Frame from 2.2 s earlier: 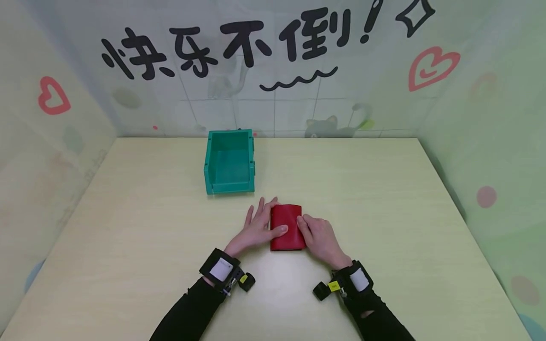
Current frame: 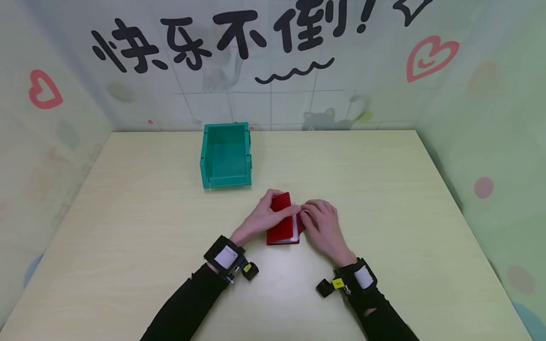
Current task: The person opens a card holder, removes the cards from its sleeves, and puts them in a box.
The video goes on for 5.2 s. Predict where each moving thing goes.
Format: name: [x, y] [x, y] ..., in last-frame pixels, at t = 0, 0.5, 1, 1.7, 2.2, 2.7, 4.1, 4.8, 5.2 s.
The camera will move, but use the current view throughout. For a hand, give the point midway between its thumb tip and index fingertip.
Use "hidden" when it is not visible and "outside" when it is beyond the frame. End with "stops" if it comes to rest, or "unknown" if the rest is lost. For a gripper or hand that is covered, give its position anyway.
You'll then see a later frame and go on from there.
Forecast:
red card holder: [282, 221] [282, 224] [281, 224] [269, 224] [266, 225] stops
teal plastic box: [226, 155] [226, 155] [226, 155] [226, 155] [226, 155] [226, 155] [226, 155] [226, 155] [238, 153]
red VIP card: hidden hidden hidden hidden hidden [276, 222] [252, 219] stops
left hand: [285, 201] [274, 196] [266, 199] [253, 202] [259, 208] [262, 208] [252, 206] [213, 178] [220, 164]
right hand: [296, 210] [290, 207] [285, 206] [281, 210] [279, 209] [282, 206] [273, 212] [270, 217] [268, 217]

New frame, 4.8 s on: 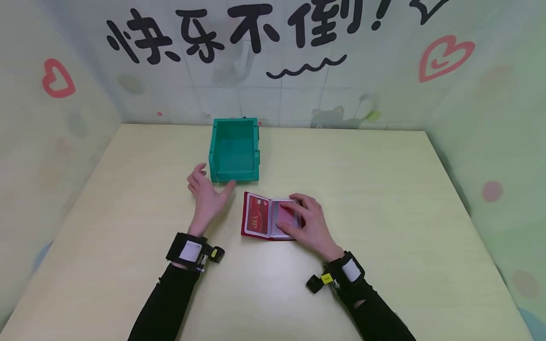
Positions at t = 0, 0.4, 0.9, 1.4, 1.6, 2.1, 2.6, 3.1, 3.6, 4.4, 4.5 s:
red card holder: [271, 218] [270, 217] [271, 217] [270, 219] [270, 219] [273, 221] [281, 222] stops
teal plastic box: [235, 150] [248, 148] [278, 153] [285, 154] stops
red VIP card: [258, 215] [258, 215] [258, 215] [258, 215] [255, 216] [259, 220] [267, 220] [268, 221] [270, 221] stops
left hand: [222, 172] [228, 158] [258, 163] [256, 182] [249, 198] [248, 215] [252, 217] stops

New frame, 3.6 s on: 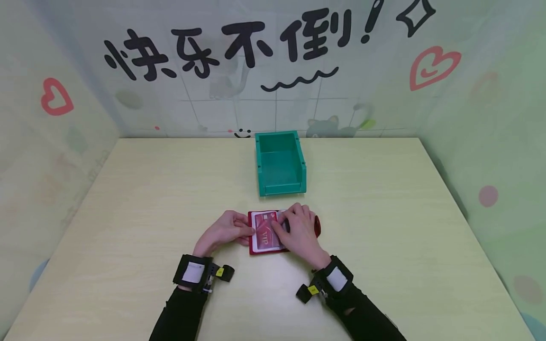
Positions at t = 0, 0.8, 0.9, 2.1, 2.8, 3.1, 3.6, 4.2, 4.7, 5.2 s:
red VIP card: [268, 231] [270, 230] [271, 230] [291, 188] [279, 172] stops
left hand: [251, 227] [253, 226] [252, 226] [252, 223] [252, 223] [252, 223] [252, 223] [255, 216] [258, 222] [259, 223]
right hand: [272, 223] [277, 222] [275, 225] [292, 183] [277, 162] [273, 170] [273, 174] [278, 206] [291, 213] [293, 212]

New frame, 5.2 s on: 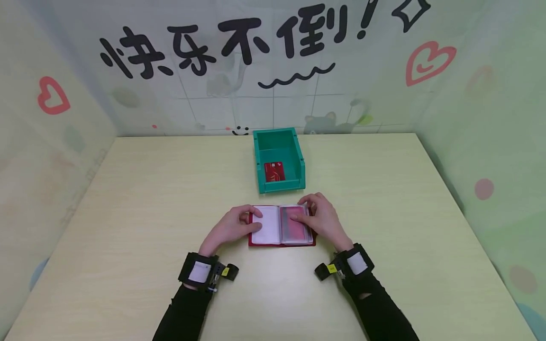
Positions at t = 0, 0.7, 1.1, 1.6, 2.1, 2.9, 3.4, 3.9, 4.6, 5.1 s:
red VIP card: [296, 224] [294, 224] [284, 221] [266, 224] [265, 226] [266, 226] [266, 225] [268, 224] [271, 224] [274, 224]
right hand: [291, 209] [294, 205] [282, 209] [273, 220] [271, 222] [271, 223] [274, 220] [274, 221] [279, 219] [280, 220]

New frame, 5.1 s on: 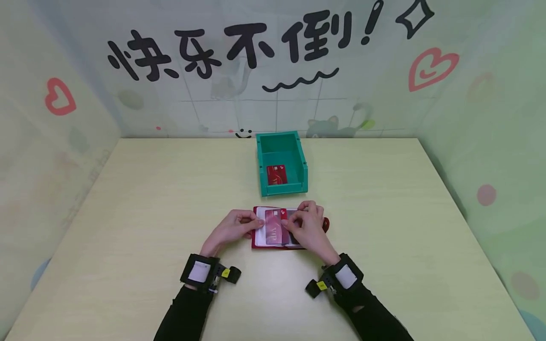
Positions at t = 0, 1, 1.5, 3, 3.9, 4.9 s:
red VIP card: [276, 226] [291, 192] [283, 171] [279, 176] stops
left hand: [258, 223] [259, 222] [259, 222] [258, 221] [275, 227] [286, 226]
right hand: [282, 222] [291, 184] [283, 159] [277, 179] [292, 214] [303, 207]

